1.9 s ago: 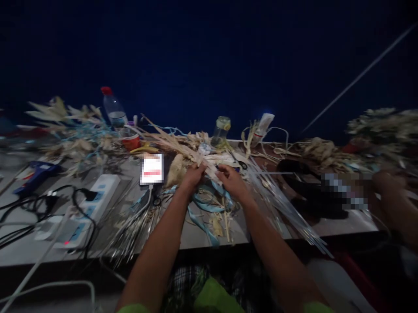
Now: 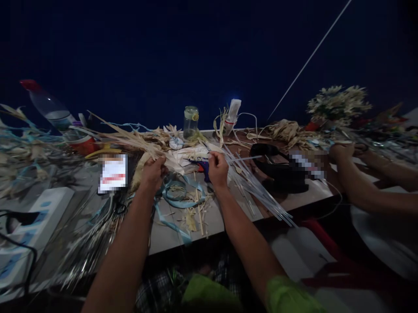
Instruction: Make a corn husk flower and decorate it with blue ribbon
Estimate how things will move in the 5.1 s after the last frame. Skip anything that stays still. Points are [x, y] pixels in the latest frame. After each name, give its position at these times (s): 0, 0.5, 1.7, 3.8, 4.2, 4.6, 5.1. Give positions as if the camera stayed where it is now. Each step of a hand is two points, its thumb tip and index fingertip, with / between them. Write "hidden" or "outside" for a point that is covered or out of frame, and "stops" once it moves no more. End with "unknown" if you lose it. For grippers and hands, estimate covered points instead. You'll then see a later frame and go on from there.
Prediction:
pale corn husk piece: [172, 163] [174, 166] [178, 167] hidden hidden [183, 142] [176, 138]
black-handled scissors: [214, 154] [214, 154] [214, 154] hidden hidden [229, 147] [192, 167]
thin corn husk strip: [208, 148] [220, 149] hidden hidden hidden hidden hidden
right hand: [212, 156]/[210, 153] [224, 153]/[222, 150] [181, 163]/[184, 167] [212, 154]/[212, 150] [212, 155]/[212, 151] [226, 136]/[223, 133] [190, 178]/[186, 168]

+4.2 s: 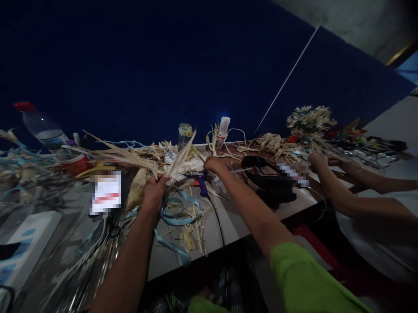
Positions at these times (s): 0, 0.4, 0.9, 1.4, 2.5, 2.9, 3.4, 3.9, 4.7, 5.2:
pale corn husk piece: hidden [179, 158] [173, 155] [184, 162] [182, 169] [181, 173] [180, 172] [180, 173] [182, 180] [185, 182]
black-handled scissors: hidden [222, 162] [189, 182] [193, 185] [192, 186] [191, 190] [190, 190] [191, 190] [191, 193] [192, 194]
right hand: [207, 169]/[206, 164] [220, 151]/[216, 148] [187, 194]/[183, 183] [189, 192]/[185, 183] [191, 197]/[184, 188] [191, 198]/[184, 191] [190, 199]/[184, 190] [190, 199]/[183, 190] [190, 200]/[185, 193] [189, 195]/[185, 190]

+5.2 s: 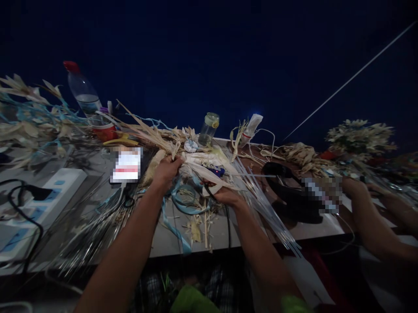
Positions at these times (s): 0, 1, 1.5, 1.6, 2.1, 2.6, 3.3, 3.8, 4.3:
black-handled scissors: [206, 186] [209, 189] [209, 187] [210, 187] [210, 189] [218, 175] [209, 174] [220, 168] hidden
left hand: [185, 158]/[181, 163] [188, 159]/[185, 165] [188, 159]/[185, 166] [189, 160]/[184, 166] [190, 161]/[186, 167] [188, 157]/[183, 163] [192, 160]/[188, 161] [206, 175]/[204, 170] [203, 168]/[196, 170]
right hand: [205, 186]/[200, 180] [205, 189]/[201, 184] [204, 186]/[200, 183] [204, 187]/[200, 184] [203, 191]/[200, 190] [227, 175]/[208, 175] [212, 180]/[203, 182] [213, 170]/[211, 163] unknown

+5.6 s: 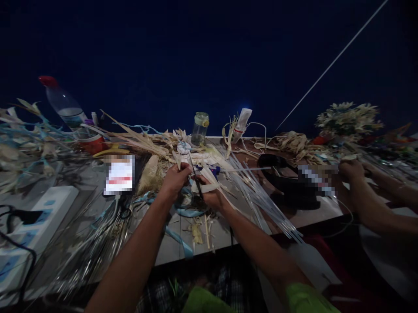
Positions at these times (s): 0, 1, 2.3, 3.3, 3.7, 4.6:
pale corn husk piece: [189, 165] [175, 161] [179, 162] [178, 162] [182, 162] [178, 162]

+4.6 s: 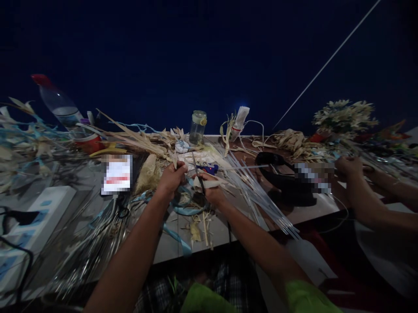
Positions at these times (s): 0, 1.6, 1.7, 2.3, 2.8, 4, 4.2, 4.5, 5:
pale corn husk piece: [175, 161] [166, 158] [165, 157] [159, 157] [166, 155] [196, 163] stops
black-handled scissors: [199, 177] [196, 183] [196, 183] [183, 191] [185, 196] stops
tapered corn husk offcut: [214, 183] [208, 182] [208, 182] [195, 192] [190, 214] stops
left hand: [189, 167]/[184, 167] [179, 161]/[177, 157] [178, 160]/[176, 157] [173, 158]/[169, 158] [179, 159]/[177, 157] [189, 162]/[192, 162] [194, 168]/[190, 167] [192, 169]/[190, 166] [197, 172]/[196, 169]
right hand: [198, 183]/[192, 180] [194, 188]/[188, 180] [195, 190]/[188, 183] [188, 196]/[183, 182] [197, 186]/[189, 179] [204, 158]/[203, 159] [204, 158]/[203, 159] [203, 160]/[201, 158] [200, 161]/[202, 161]

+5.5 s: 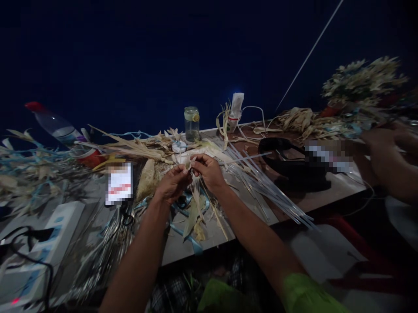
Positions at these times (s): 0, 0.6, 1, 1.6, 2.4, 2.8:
pale corn husk piece: [187, 163] [188, 162] [187, 163] [169, 156] [174, 166] [180, 163]
left hand: [188, 171]/[187, 170] [189, 171]/[184, 166] [188, 170]/[181, 167] [174, 164]/[171, 163] [171, 163]/[171, 163] [181, 166]/[180, 166]
right hand: [191, 163]/[192, 160] [191, 163]/[193, 158] [198, 157]/[196, 157] [196, 157]/[196, 166] [191, 181]/[191, 161] [184, 178]/[183, 166]

